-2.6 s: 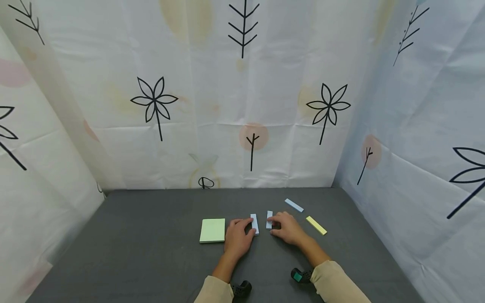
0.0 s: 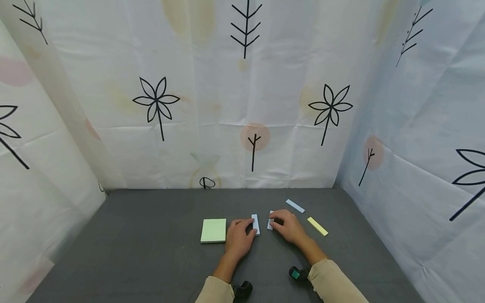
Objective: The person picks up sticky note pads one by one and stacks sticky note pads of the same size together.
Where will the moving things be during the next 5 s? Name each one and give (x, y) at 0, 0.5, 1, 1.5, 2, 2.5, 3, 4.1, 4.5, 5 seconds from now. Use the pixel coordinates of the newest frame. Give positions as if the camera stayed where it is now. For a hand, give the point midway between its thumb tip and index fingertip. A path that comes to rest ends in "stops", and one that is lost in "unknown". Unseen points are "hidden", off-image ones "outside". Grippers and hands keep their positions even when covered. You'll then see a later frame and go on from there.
narrow light blue sticky note pad: (271, 220) (272, 219) (272, 220) (271, 222) (267, 220) (261, 220) (258, 221) stops
right hand: (269, 222) (272, 217) (273, 215) (272, 216) (267, 212) (261, 212) (257, 214) stops

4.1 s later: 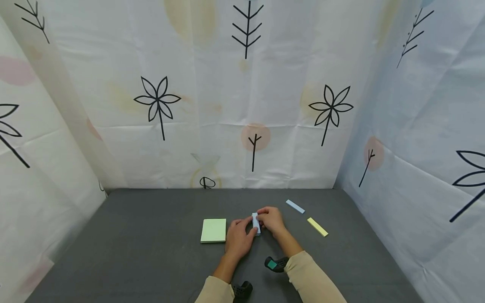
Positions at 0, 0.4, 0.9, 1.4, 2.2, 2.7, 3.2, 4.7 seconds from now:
narrow light blue sticky note pad: (295, 206) (295, 206) (295, 206) (295, 206) (295, 207) (294, 207) (285, 209) (279, 217)
right hand: (256, 217) (255, 217) (256, 217) (256, 216) (277, 207) (284, 208) (278, 212) (272, 220)

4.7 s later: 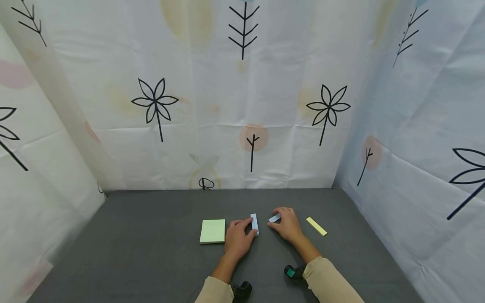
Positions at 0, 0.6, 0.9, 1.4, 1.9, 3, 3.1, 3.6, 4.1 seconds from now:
right hand: (271, 220) (274, 224) (274, 224) (276, 224) (278, 223) (281, 215) (281, 215) (279, 217) (273, 215)

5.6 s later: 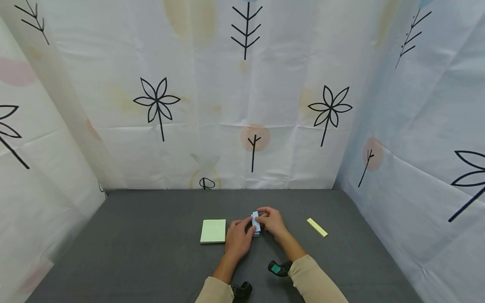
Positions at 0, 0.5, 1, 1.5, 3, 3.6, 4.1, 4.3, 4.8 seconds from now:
narrow yellow sticky note pad: (317, 227) (317, 227) (317, 227) (317, 227) (317, 226) (308, 224) (292, 219) (288, 218) (284, 220)
right hand: (255, 216) (255, 217) (255, 218) (267, 213) (314, 222) (305, 219) (290, 216) (285, 216) (281, 218)

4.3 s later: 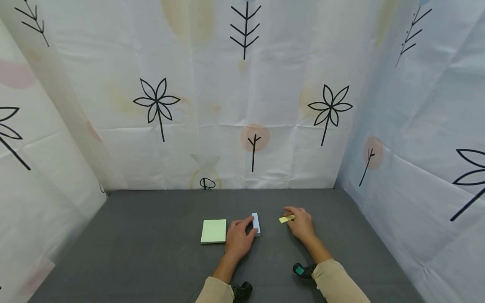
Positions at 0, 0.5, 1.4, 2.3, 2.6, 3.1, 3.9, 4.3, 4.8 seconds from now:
narrow yellow sticky note pad: (289, 218) (284, 220) (283, 218) (284, 220) (285, 222) stops
right hand: (286, 216) (282, 217) (280, 219) (284, 215) (285, 216) (283, 218) (281, 226) stops

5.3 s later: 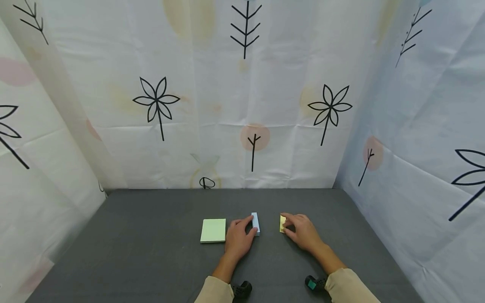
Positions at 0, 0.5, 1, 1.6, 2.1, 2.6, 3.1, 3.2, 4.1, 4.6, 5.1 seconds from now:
narrow yellow sticky note pad: (283, 223) (283, 223) (283, 223) (283, 225) (273, 221) (264, 219) (258, 219) (258, 219) (255, 222) stops
right hand: (282, 224) (284, 218) (282, 218) (282, 220) (271, 213) (262, 211) (256, 211) (256, 212) (254, 214) (256, 213) (264, 214)

